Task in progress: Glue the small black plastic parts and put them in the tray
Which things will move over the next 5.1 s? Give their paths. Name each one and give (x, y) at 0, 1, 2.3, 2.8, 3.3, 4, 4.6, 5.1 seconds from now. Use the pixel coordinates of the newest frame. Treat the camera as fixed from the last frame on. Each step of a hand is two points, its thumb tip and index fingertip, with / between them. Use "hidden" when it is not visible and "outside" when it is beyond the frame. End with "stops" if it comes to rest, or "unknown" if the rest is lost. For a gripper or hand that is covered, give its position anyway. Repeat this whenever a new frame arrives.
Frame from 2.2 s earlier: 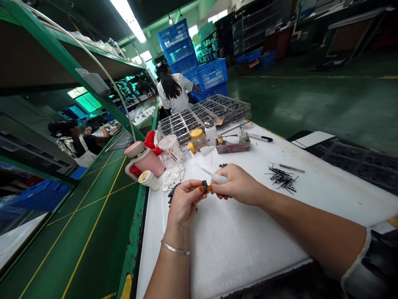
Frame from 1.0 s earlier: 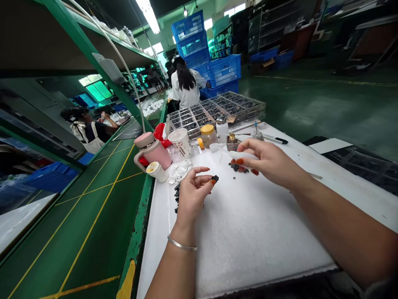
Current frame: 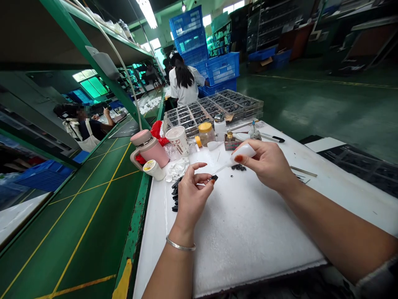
white glue bottle with needle tip: (243, 154) (238, 160) (252, 147) (240, 166) (238, 183) (236, 188) (235, 173) (235, 173)
small black plastic part: (214, 178) (213, 173) (236, 156) (225, 177) (220, 180) (219, 186) stops
left hand: (215, 180)/(207, 166) (214, 178)/(198, 161) (229, 172)/(228, 172) (213, 175)/(208, 173) (208, 177)/(206, 178) (208, 178)/(206, 182) (211, 180)/(210, 182) (213, 180)/(211, 181)
right hand: (232, 156)/(235, 159) (225, 171)/(226, 159) (237, 149)/(239, 157) (224, 173)/(231, 179) (225, 183)/(227, 185) (224, 189)/(227, 191) (217, 184)/(230, 191) (217, 183)/(229, 191)

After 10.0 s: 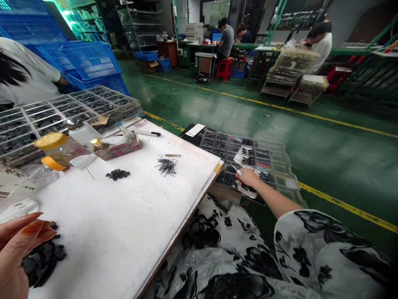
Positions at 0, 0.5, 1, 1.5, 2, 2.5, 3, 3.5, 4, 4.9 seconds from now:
white glue bottle with needle tip: (239, 172) (245, 163) (205, 133) (167, 150) (176, 158) (176, 153) (118, 168) (84, 183) (83, 200) (83, 222)
small black plastic part: hidden hidden (55, 256) (63, 230) (94, 218) (107, 223) (87, 219) (64, 217) (69, 216) (61, 215)
right hand: (235, 176)/(236, 176) (237, 163)/(237, 166) (185, 140)/(187, 135) (160, 159)/(161, 160) (176, 161)/(175, 163) (174, 159)/(168, 159) (109, 184)/(109, 182) (52, 205)/(66, 204) (60, 212)/(58, 215) (81, 210)/(70, 223)

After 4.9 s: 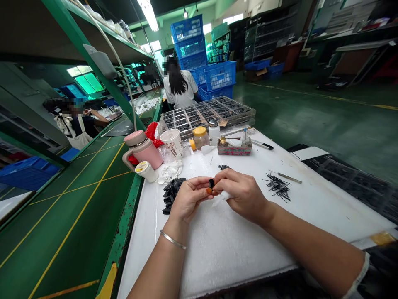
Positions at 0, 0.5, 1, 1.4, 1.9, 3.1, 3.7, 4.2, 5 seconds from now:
white glue bottle with needle tip: (223, 197) (234, 168) (241, 164) (237, 168) (237, 169) (228, 176) (228, 183) (230, 180) (253, 158)
small black plastic part: (211, 184) (209, 181) (208, 181) (209, 184) (211, 185) (211, 183) (214, 180) (212, 177) (235, 161)
left hand: (215, 189)/(214, 179) (212, 188)/(209, 182) (211, 186)/(210, 181) (213, 189)/(212, 184) (214, 189)/(213, 184) (214, 189)/(203, 166) (213, 182)/(205, 184) (211, 183)/(209, 181) (202, 178)/(200, 176)
right hand: (222, 188)/(217, 193) (221, 175)/(222, 171) (231, 168)/(239, 161) (230, 170)/(232, 168) (231, 171)/(233, 169) (214, 183)/(214, 181) (220, 184)/(216, 181) (219, 180)/(216, 176) (236, 158)/(242, 168)

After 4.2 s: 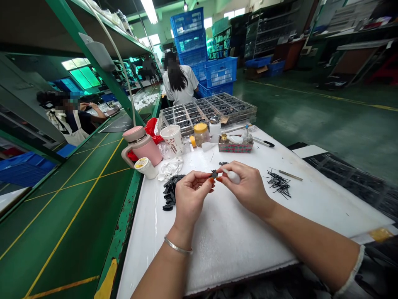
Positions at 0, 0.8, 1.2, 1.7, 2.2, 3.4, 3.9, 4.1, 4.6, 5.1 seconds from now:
white glue bottle with needle tip: (232, 176) (256, 154) (274, 147) (271, 148) (255, 156) (239, 180) (236, 179) stops
small black plastic part: (215, 174) (239, 157) (253, 148) (251, 148) (235, 163) (221, 190) stops
left hand: (214, 179)/(211, 177) (205, 174)/(202, 172) (219, 170)/(219, 170) (223, 170)/(229, 171) (219, 169)/(217, 167) (209, 180)/(209, 180) (213, 182)/(211, 182) stops
right hand: (221, 176)/(218, 172) (239, 154)/(245, 164) (257, 144)/(261, 153) (255, 144)/(259, 153) (238, 158)/(244, 169) (221, 188)/(229, 193) stops

